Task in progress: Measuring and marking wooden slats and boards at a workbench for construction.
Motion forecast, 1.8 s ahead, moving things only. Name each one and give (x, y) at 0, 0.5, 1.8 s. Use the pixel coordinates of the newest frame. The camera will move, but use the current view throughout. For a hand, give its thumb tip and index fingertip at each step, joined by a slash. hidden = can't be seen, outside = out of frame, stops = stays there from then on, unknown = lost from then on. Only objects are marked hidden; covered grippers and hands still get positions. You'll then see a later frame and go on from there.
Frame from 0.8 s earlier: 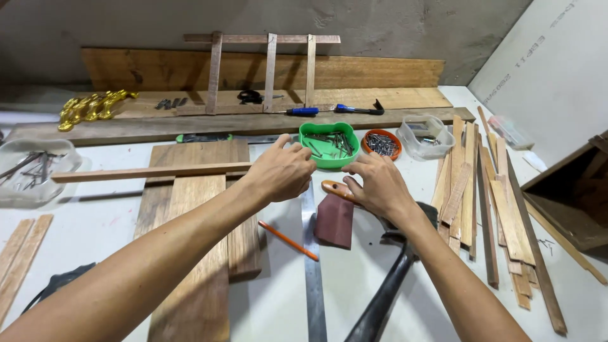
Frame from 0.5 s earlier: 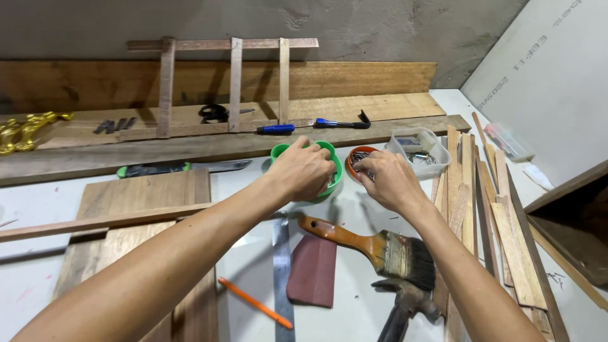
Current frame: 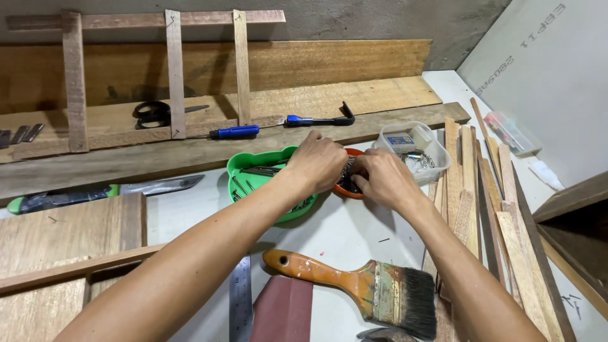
left hand: (335, 165)/(331, 170) (338, 168)/(337, 171) outside
right hand: (359, 181)/(356, 170) (362, 180)/(363, 173) (35, 281)/(43, 271)

